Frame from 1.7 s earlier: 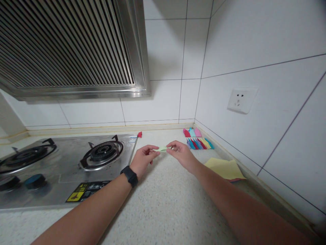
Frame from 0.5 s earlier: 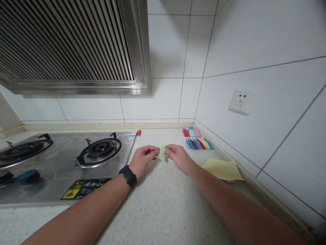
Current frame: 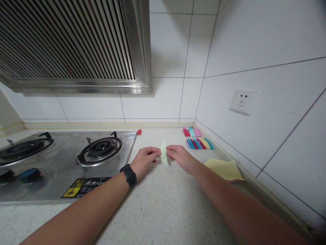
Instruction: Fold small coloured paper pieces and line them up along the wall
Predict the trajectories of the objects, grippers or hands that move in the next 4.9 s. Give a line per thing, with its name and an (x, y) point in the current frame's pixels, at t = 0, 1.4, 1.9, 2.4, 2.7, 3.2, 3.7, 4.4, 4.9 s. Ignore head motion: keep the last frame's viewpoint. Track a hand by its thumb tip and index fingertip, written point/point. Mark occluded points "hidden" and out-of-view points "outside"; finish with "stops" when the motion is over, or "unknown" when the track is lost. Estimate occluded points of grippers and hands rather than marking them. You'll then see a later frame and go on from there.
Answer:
light green folded paper boat: (164, 153) (158, 148) (172, 141) (184, 142) (186, 144) (184, 144) (187, 147) (184, 142) (183, 141)
left hand: (162, 153)/(163, 153) (163, 153)/(163, 160) (172, 147)/(170, 152) (185, 147)/(181, 150) (188, 146)/(184, 150) (191, 153)/(182, 138) (180, 145)/(182, 141) (179, 137)/(180, 137) (180, 136)/(181, 135)
right hand: (166, 152)/(164, 154) (164, 157)/(166, 157) (213, 127)/(210, 133) (229, 124)/(224, 130) (226, 124)/(221, 130) (221, 125)/(217, 132) (194, 157)/(194, 155) (188, 148)/(188, 148) (188, 147)/(186, 148)

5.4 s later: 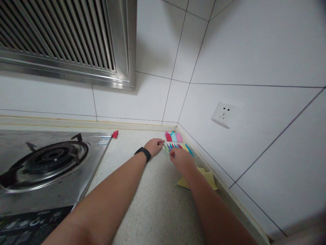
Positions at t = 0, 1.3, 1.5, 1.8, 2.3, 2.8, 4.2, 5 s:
red folded paper boat: (115, 134) (115, 134) (115, 134) (115, 134) (127, 135) (139, 160) (141, 167) (140, 170)
left hand: (162, 144)/(165, 142) (152, 140)/(155, 137) (137, 139)/(137, 138) (115, 135)/(115, 130) (124, 136)/(125, 132) (130, 157)/(135, 155) (138, 167)/(139, 168) (136, 171)/(135, 171)
right hand: (173, 155)/(171, 155) (160, 159)/(159, 157) (147, 177)/(144, 176) (146, 178)/(140, 178) (145, 179)/(139, 178) (149, 167)/(147, 161) (143, 165)/(142, 168) (142, 169)/(144, 171)

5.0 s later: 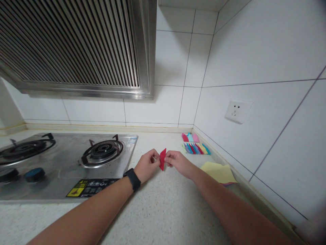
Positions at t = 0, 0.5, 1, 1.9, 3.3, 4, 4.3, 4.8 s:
red folded paper boat: (162, 159) (162, 160) (165, 155) (159, 148) (177, 146) (181, 146) stops
left hand: (160, 160)/(159, 161) (160, 162)/(159, 162) (163, 161)/(163, 159) (159, 152)/(157, 151) (156, 162)/(158, 157) (157, 164)/(159, 161) stops
right hand: (164, 159)/(165, 161) (164, 160)/(165, 162) (166, 154)/(167, 157) (165, 157)/(166, 158) (176, 161)/(178, 155) (178, 159)/(181, 154) (178, 160)/(181, 157) (159, 170)/(158, 160)

